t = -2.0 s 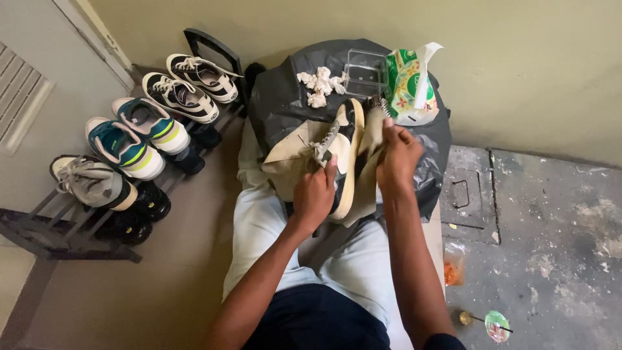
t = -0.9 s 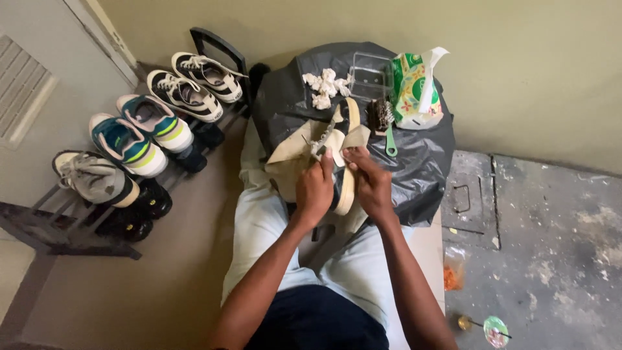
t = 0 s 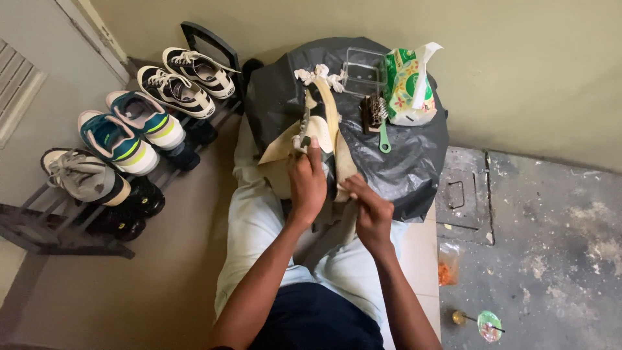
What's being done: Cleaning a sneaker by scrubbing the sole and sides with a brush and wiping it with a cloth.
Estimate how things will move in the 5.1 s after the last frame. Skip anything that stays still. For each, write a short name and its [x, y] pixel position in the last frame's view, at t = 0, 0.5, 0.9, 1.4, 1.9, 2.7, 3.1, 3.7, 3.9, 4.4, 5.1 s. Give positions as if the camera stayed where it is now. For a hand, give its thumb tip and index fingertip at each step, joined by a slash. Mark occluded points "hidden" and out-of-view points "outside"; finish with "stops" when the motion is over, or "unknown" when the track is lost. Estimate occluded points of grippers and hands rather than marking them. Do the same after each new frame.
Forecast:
grey, white and black sneaker: [320, 131] [315, 122] [300, 109] [323, 116] [343, 116] [332, 188] [324, 183] [328, 174] [328, 163] [340, 185] [342, 185]
beige cloth: [342, 170] [340, 161] [335, 169] [332, 178] [327, 197] [310, 141] [351, 188] [353, 168] [346, 155] [303, 158] [302, 162]
left hand: [314, 137]/[321, 165] [296, 132]/[311, 159] [296, 125]/[318, 140] [287, 123]/[288, 123] [309, 131]/[312, 130] [294, 195]/[306, 215] [300, 158]/[286, 197] [339, 169]/[315, 180] [353, 183]/[334, 189] [361, 213]/[360, 218] [365, 209]/[367, 223]
right hand: [353, 190]/[342, 182] [351, 181]/[342, 178] [341, 171]/[338, 162] [362, 160]/[365, 149] [373, 140]/[366, 128] [380, 121]/[384, 135] [382, 129]/[378, 132] [366, 142]/[357, 134] [362, 148]/[360, 137] [354, 145]/[352, 138] [346, 145]/[344, 143]

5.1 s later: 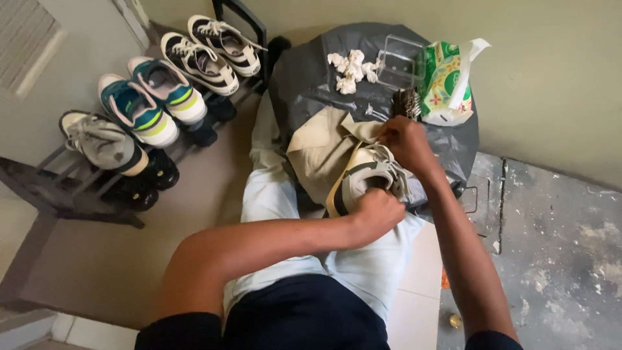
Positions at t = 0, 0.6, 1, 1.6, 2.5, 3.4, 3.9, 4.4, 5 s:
grey, white and black sneaker: [367, 180] [353, 121] [357, 113] [356, 134] [182, 183] [64, 165] [61, 171] stops
grey, white and black sneaker: [104, 143] [104, 143] [104, 143] [104, 143] [104, 143] [104, 143] [102, 136] [109, 136] [151, 79]
beige cloth: [326, 151] [372, 165] [372, 166] [343, 161] stops
left hand: [388, 207]/[388, 221] [373, 160]/[341, 165] [380, 146]/[361, 149] [352, 141]/[341, 132] [151, 228]/[136, 215] [46, 181]/[51, 180] [79, 137]/[61, 127] [84, 137]/[91, 141] [133, 127]/[122, 108]
right hand: [377, 139]/[376, 137] [410, 121]/[411, 116] [420, 152]/[415, 145] [364, 142]/[378, 146] [199, 190]/[195, 187] [35, 180]/[50, 160] [108, 140]/[122, 144] [113, 141]/[131, 141] [177, 127]/[183, 88]

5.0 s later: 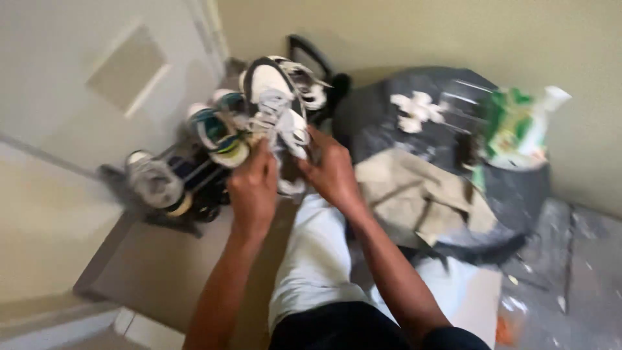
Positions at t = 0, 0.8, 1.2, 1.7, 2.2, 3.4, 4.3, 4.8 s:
grey, white and black sneaker: [276, 117] [438, 180] [434, 178] [436, 180] stops
beige cloth: [420, 197] [463, 218] [480, 213] [478, 216] [483, 235] [467, 228] [476, 227] [476, 227]
left hand: [269, 154]/[266, 140] [429, 185]/[432, 168] [421, 181]/[423, 165] [423, 181]/[425, 167] [425, 181]/[425, 164] [424, 177]/[424, 164] stops
right hand: [298, 157]/[306, 127] [503, 218]/[517, 212] [564, 179]/[572, 179] [494, 226]/[496, 228] [512, 308]/[507, 315] [520, 214]/[525, 214] [507, 278]/[503, 271] [381, 243]/[378, 241]

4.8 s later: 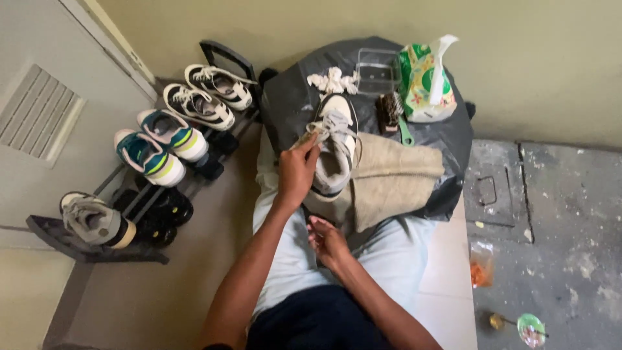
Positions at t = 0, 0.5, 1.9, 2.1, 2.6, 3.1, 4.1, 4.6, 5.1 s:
grey, white and black sneaker: [333, 146] [334, 145] [344, 136] stops
beige cloth: [377, 180] [372, 182] [363, 185] [364, 186] [367, 184] [369, 178] [367, 182] [363, 184] [360, 182]
left hand: [315, 146]/[314, 133] [317, 144]/[318, 128] [295, 122]/[299, 117] [311, 145]/[313, 129] [311, 133]/[307, 134] [303, 113]/[304, 113] [307, 163]/[310, 148] [286, 139]/[299, 115] [272, 153]/[281, 125]
right hand: [313, 221]/[311, 219] [290, 216]/[291, 218] [428, 153]/[435, 151] [428, 153]/[434, 149] [433, 150]/[436, 148] [437, 138]/[447, 141] [390, 181]/[387, 165] [387, 186]/[385, 170] [385, 187]/[385, 169]

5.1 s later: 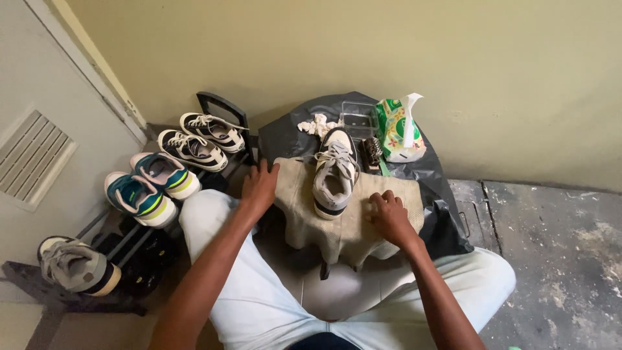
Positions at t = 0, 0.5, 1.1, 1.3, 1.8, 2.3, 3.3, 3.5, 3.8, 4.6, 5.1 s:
grey, white and black sneaker: [335, 173] [335, 173] [336, 165] [336, 163] [334, 155] [335, 160] [356, 175] [348, 175] [353, 190] [350, 177] [346, 178]
beige cloth: [352, 214] [342, 189] stops
dark brown scrub brush: [368, 156] [368, 156] [368, 156] [368, 156] [367, 154] [367, 155] [411, 188] [406, 188] [384, 178] [376, 172] [379, 173]
left hand: [268, 190]/[276, 165] [325, 161]/[314, 141] [327, 176]/[325, 147] [327, 176]/[324, 140] [344, 171]/[338, 174] [358, 196]/[344, 175] [345, 184]/[328, 178] [334, 177]/[321, 173] [330, 180]/[332, 184] [347, 223]/[330, 168] [344, 210]/[327, 170]
right hand: [372, 221]/[372, 204] [372, 218]/[371, 203] [384, 194]/[379, 184] [378, 177]/[382, 171] [364, 172]/[381, 165] [365, 173]/[380, 167] [429, 176]/[419, 174] [419, 177]/[418, 177] [381, 171]/[395, 163] [370, 167]/[378, 167] [380, 163]/[386, 156]

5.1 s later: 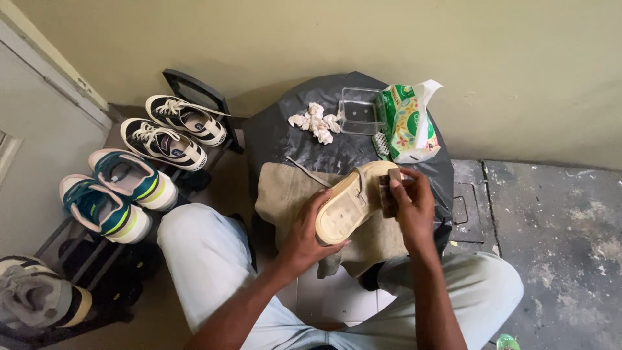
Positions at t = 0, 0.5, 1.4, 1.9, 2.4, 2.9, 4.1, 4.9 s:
grey, white and black sneaker: [352, 202] [347, 209] [350, 196] [354, 194] [352, 190] [350, 186] [347, 196] [355, 192]
dark brown scrub brush: [391, 192] [369, 176] [391, 172] [377, 88] [353, 104] [352, 107] [377, 166] [341, 208]
left hand: [349, 242]/[329, 193] [348, 243]/[332, 198] [340, 234]/[323, 188] [340, 233]/[321, 186] [341, 232]/[321, 185] [340, 228]/[320, 181] [343, 231]/[322, 184] [344, 231]/[322, 187]
right hand: [393, 183]/[400, 171] [378, 157]/[374, 144] [388, 165]/[395, 161] [375, 92]/[385, 70] [357, 108]/[359, 99] [354, 109]/[360, 106] [377, 173]/[384, 150] [344, 220]/[334, 201]

